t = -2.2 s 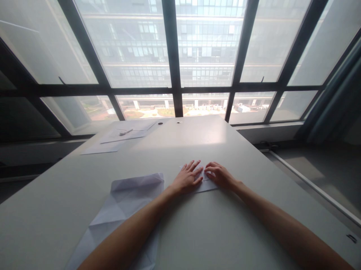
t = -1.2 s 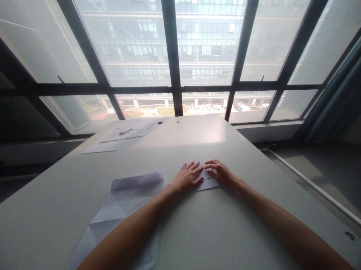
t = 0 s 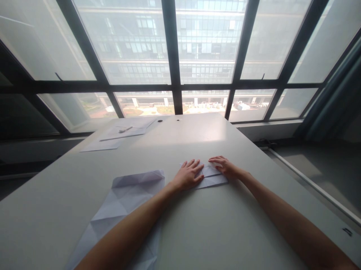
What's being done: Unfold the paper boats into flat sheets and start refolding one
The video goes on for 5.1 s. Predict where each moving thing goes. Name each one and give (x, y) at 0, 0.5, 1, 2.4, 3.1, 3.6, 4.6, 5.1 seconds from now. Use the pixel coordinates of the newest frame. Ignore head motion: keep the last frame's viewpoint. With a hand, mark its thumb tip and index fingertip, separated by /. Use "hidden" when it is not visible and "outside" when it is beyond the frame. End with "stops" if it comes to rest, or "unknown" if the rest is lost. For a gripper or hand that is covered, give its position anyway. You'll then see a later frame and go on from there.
right hand: (215, 167)/(208, 162) (217, 170)/(210, 160) (206, 171)/(202, 169) (205, 175)/(202, 171) (205, 175)/(202, 171) (205, 175)/(202, 170) (208, 171)/(202, 170) (208, 172)/(203, 169)

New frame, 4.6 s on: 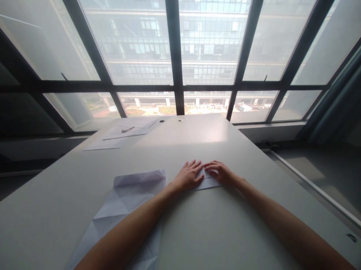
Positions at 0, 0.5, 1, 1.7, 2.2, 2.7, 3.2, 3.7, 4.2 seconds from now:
left hand: (204, 176)/(205, 164) (204, 176)/(205, 165) (201, 170)/(201, 163) (199, 169)/(201, 156) (205, 177)/(209, 177) (195, 166)/(202, 162) (201, 175)/(208, 168) (201, 175)/(206, 169) (203, 178)/(207, 168)

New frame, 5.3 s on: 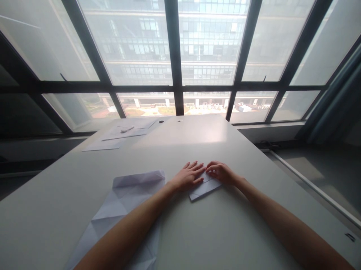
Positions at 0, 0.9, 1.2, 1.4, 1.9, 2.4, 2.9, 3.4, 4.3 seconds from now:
small white folded paper: (204, 183) (205, 183) (205, 183) (205, 183) (205, 183) (205, 183) (204, 183) (205, 171) (205, 171)
right hand: (209, 172)/(206, 174) (216, 170)/(213, 163) (216, 170)/(213, 164) (216, 169)/(213, 164) (216, 170)/(211, 166) (212, 173)/(207, 172) (211, 174)/(206, 174) (211, 170)/(207, 168) (212, 170)/(209, 169)

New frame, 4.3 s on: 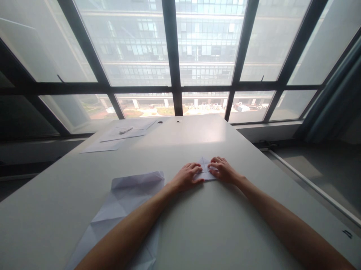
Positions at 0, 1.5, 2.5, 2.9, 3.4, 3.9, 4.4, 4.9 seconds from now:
left hand: (203, 181)/(203, 172) (194, 170)/(199, 171) (202, 177)/(208, 176) (200, 174)/(204, 173) (197, 171)/(201, 167) (199, 172)/(205, 170) stops

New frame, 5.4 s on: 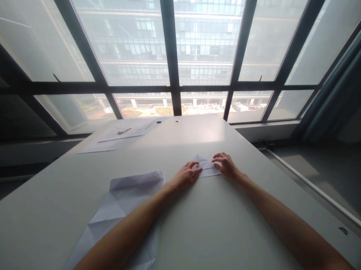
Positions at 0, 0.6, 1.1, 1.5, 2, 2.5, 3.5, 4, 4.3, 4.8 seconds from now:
left hand: (198, 174)/(204, 170) (199, 175)/(206, 172) (199, 175)/(206, 171) (199, 175)/(204, 172) (199, 175)/(205, 172) (199, 174)/(204, 173) (199, 172)/(201, 174) (197, 171)/(200, 172) (194, 168)/(194, 174) (192, 169)/(193, 170)
right hand: (215, 164)/(212, 164) (207, 172)/(201, 171) (207, 172)/(201, 172) (208, 171)/(204, 172) (207, 172)/(202, 172) (208, 171)/(205, 172) (211, 170)/(215, 175) (209, 171)/(207, 173) (211, 169)/(215, 175) (211, 168)/(217, 174)

